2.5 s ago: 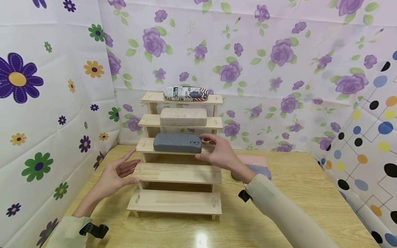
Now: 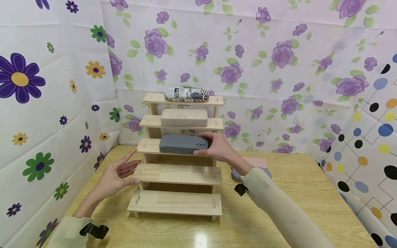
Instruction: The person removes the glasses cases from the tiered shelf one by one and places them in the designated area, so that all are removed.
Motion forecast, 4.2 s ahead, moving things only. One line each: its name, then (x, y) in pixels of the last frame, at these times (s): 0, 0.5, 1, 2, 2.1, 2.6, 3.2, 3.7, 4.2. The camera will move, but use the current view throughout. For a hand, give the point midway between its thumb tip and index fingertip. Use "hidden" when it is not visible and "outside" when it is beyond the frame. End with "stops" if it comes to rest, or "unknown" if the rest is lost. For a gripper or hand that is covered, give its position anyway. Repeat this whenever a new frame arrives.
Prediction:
blue-gray glasses case: (184, 144) (184, 144) (185, 145) (190, 150) (191, 151) (197, 155) (209, 161) (219, 165) (234, 168)
right hand: (194, 143) (193, 143) (195, 142) (200, 148) (201, 149) (208, 152) (219, 158) (229, 162) (243, 165)

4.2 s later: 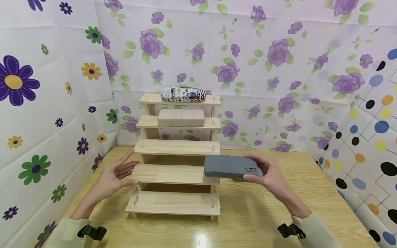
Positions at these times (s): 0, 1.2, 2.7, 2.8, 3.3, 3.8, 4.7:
blue-gray glasses case: (231, 167) (256, 176) (255, 186) stops
right hand: (241, 164) (265, 171) (262, 181) stops

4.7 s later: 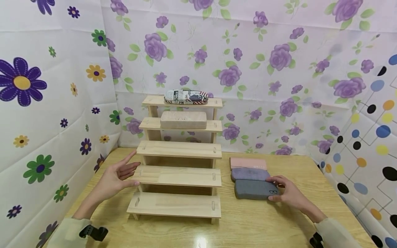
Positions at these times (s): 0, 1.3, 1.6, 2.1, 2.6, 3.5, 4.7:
right hand: (262, 186) (244, 170) (232, 159) (216, 140) (207, 125) (197, 117) (198, 121)

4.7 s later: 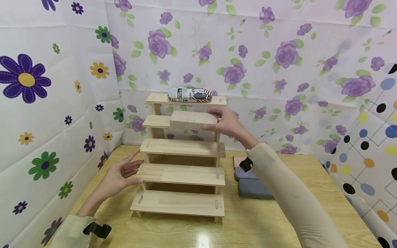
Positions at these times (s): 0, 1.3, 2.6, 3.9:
beige glasses case: (194, 121) (196, 121) (206, 134) (223, 160)
right hand: (202, 119) (204, 120) (216, 132) (232, 159)

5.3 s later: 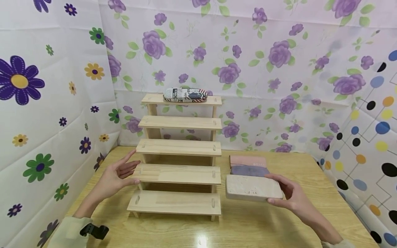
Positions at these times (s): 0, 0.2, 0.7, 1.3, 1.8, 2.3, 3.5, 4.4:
beige glasses case: (254, 189) (260, 194) (266, 205) (265, 207) (264, 206) (263, 205) stops
right hand: (262, 184) (268, 189) (274, 198) (271, 199) (269, 201) (267, 202) (267, 202) (268, 194)

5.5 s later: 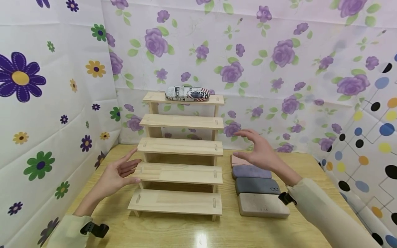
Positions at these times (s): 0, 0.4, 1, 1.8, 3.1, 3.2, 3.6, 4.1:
newspaper-print glasses case: (187, 94) (187, 94) (187, 94) (188, 93) (192, 95) (192, 95) (194, 96) (199, 96)
right hand: (230, 143) (221, 127) (211, 108) (201, 93) (201, 96) (201, 96) (202, 96) (208, 97)

